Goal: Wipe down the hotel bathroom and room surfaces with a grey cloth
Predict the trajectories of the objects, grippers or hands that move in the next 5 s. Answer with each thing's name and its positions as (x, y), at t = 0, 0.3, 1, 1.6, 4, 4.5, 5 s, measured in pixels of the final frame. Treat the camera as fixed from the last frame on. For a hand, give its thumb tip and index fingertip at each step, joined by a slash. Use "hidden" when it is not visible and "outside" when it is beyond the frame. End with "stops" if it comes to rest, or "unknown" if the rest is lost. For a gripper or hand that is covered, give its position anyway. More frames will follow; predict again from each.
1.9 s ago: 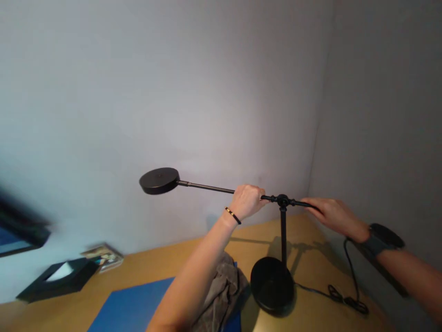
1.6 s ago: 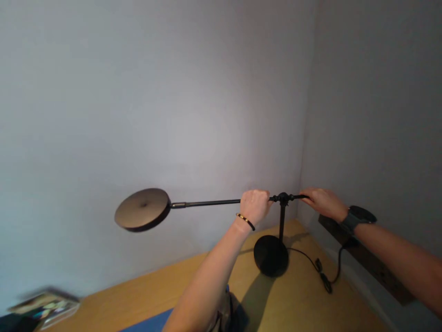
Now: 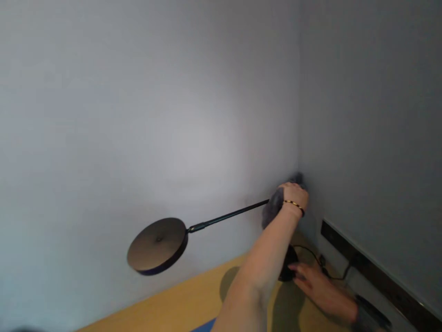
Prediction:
black desk lamp: (285, 197) (285, 197) (285, 197) (285, 197) (278, 187) (282, 187) (372, 211)
grey cloth: (278, 201) (287, 202) (187, 228) (359, 265) hidden hidden hidden
left hand: (303, 193)/(302, 192) (318, 215)/(316, 218) (212, 230)/(221, 198) (395, 294)/(390, 290) (284, 191)/(274, 185) (283, 191)/(275, 190) (430, 220)/(427, 188)

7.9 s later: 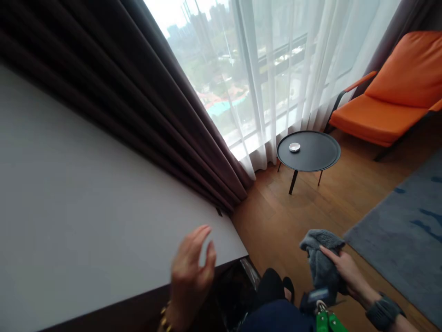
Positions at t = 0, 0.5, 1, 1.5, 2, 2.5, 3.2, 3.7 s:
grey cloth: (323, 258) (285, 187) (290, 142) (315, 155) (290, 133) (281, 162) (285, 147) (298, 166)
small white ashtray: (295, 148) (295, 148) (295, 148) (295, 148) (295, 148) (289, 149) (303, 145) (319, 154)
left hand: (225, 241)/(227, 228) (284, 189)/(288, 176) (291, 145)/(289, 138) (320, 164)/(325, 156) (288, 135)/(293, 134) (279, 163)/(284, 162) (290, 148)/(292, 145) (298, 169)/(303, 169)
right hand: (319, 245)/(319, 246) (291, 182)/(286, 182) (343, 160)/(338, 174) (349, 144)/(349, 154) (337, 152)/(340, 159) (292, 150)/(288, 143) (308, 143)/(307, 142) (320, 151)/(322, 153)

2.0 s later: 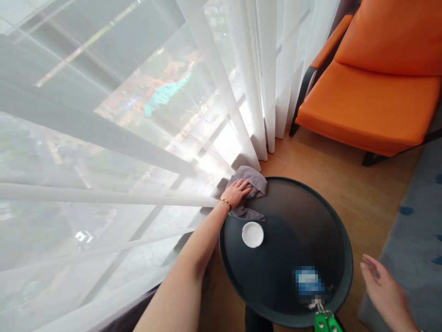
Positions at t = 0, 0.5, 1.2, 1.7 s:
grey cloth: (247, 189) (244, 278) (245, 239) (283, 305)
small white ashtray: (253, 234) (253, 235) (278, 217) (313, 238)
left hand: (244, 198)/(254, 190) (242, 291)/(252, 275) (255, 237)/(256, 220) outside/(298, 326)
right hand: (360, 262)/(361, 257) (260, 251)/(247, 233) (288, 224)/(285, 219) (318, 251)/(321, 247)

